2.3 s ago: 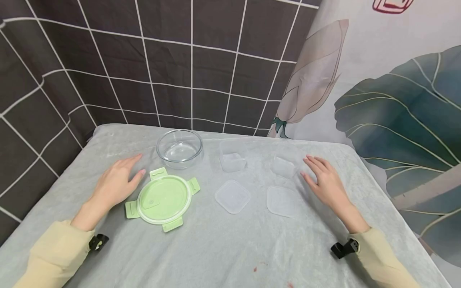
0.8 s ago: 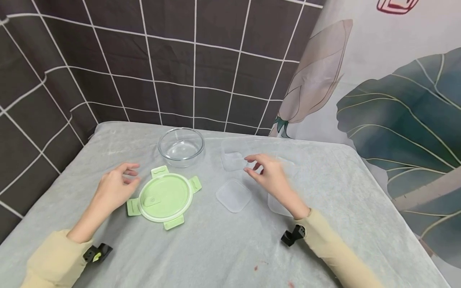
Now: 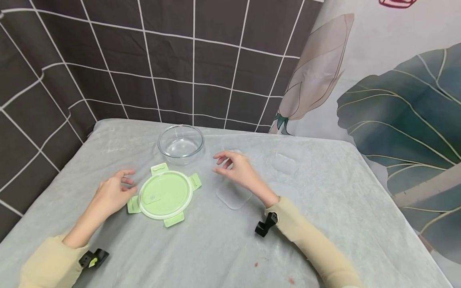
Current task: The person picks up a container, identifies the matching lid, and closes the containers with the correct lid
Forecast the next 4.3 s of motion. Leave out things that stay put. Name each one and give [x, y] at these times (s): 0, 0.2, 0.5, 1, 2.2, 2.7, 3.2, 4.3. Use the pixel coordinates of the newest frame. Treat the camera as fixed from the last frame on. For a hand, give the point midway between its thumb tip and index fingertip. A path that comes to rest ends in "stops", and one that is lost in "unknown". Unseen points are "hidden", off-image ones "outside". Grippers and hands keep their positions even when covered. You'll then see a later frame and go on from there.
green round lid with four clips: [165, 195] [165, 195] [165, 195] [165, 195] [166, 192] [170, 192] [174, 193] [176, 149]
left hand: [136, 179] [137, 182] [137, 183] [134, 191] [135, 194] [138, 196] [143, 200] [146, 156]
right hand: [216, 165] [210, 164] [205, 165] [198, 172] [197, 178] [201, 179] [205, 178] [212, 140]

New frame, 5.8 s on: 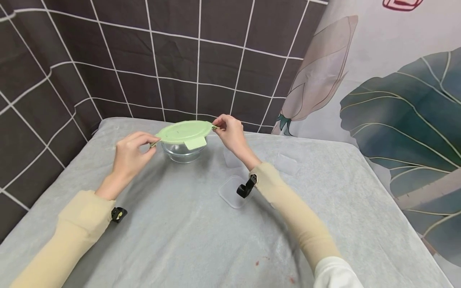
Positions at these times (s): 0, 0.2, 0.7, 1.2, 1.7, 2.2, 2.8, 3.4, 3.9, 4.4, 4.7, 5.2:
green round lid with four clips: [185, 131] [184, 132] [183, 132] [183, 136] [183, 138] [183, 137] [182, 138] [183, 139] stops
round clear glass bowl: [184, 148] [184, 148] [184, 148] [184, 148] [184, 148] [184, 148] [184, 148] [177, 158] hidden hidden hidden hidden
right hand: [216, 126] [215, 127] [213, 131] [213, 135] [212, 137] [207, 133] [207, 128] [207, 133] [207, 137] stops

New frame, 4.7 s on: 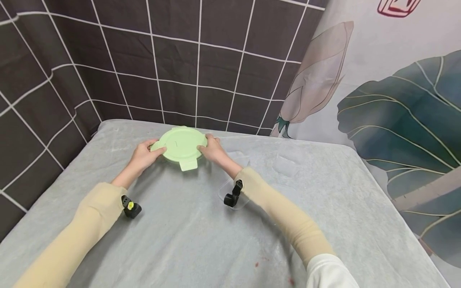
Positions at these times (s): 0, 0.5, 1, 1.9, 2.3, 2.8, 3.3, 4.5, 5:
left hand: [162, 143] [163, 144] [171, 141] [188, 142] stops

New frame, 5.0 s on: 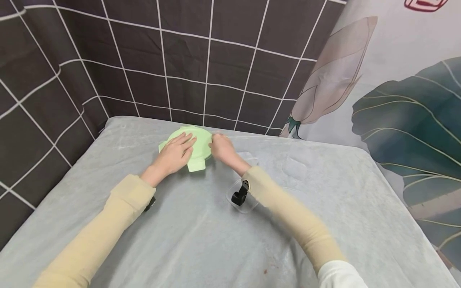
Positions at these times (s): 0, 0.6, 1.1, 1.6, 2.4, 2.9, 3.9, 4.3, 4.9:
right hand: [213, 145] [200, 155] [196, 165] [196, 165] [196, 165] [197, 165] [199, 164] [203, 165] [211, 163]

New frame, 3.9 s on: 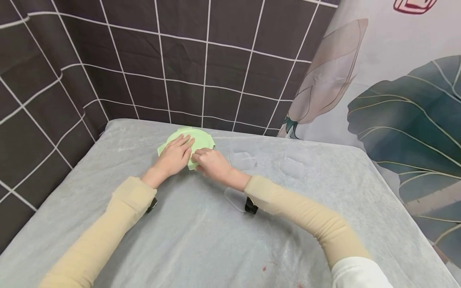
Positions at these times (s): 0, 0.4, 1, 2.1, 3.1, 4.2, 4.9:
left hand: [194, 143] [195, 144] [195, 145] [196, 147] [191, 149] [173, 135] [177, 136]
right hand: [198, 164] [201, 165] [209, 162] [203, 142] [196, 143] [196, 143] unknown

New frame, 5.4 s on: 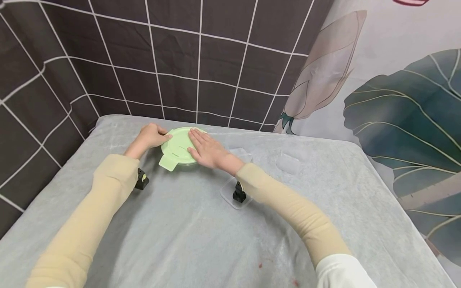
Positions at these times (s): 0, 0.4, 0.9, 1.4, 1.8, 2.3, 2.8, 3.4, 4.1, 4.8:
left hand: [171, 134] [171, 134] [170, 135] [170, 135] [171, 135] [170, 134] [170, 135] [169, 135] [171, 134] [175, 152]

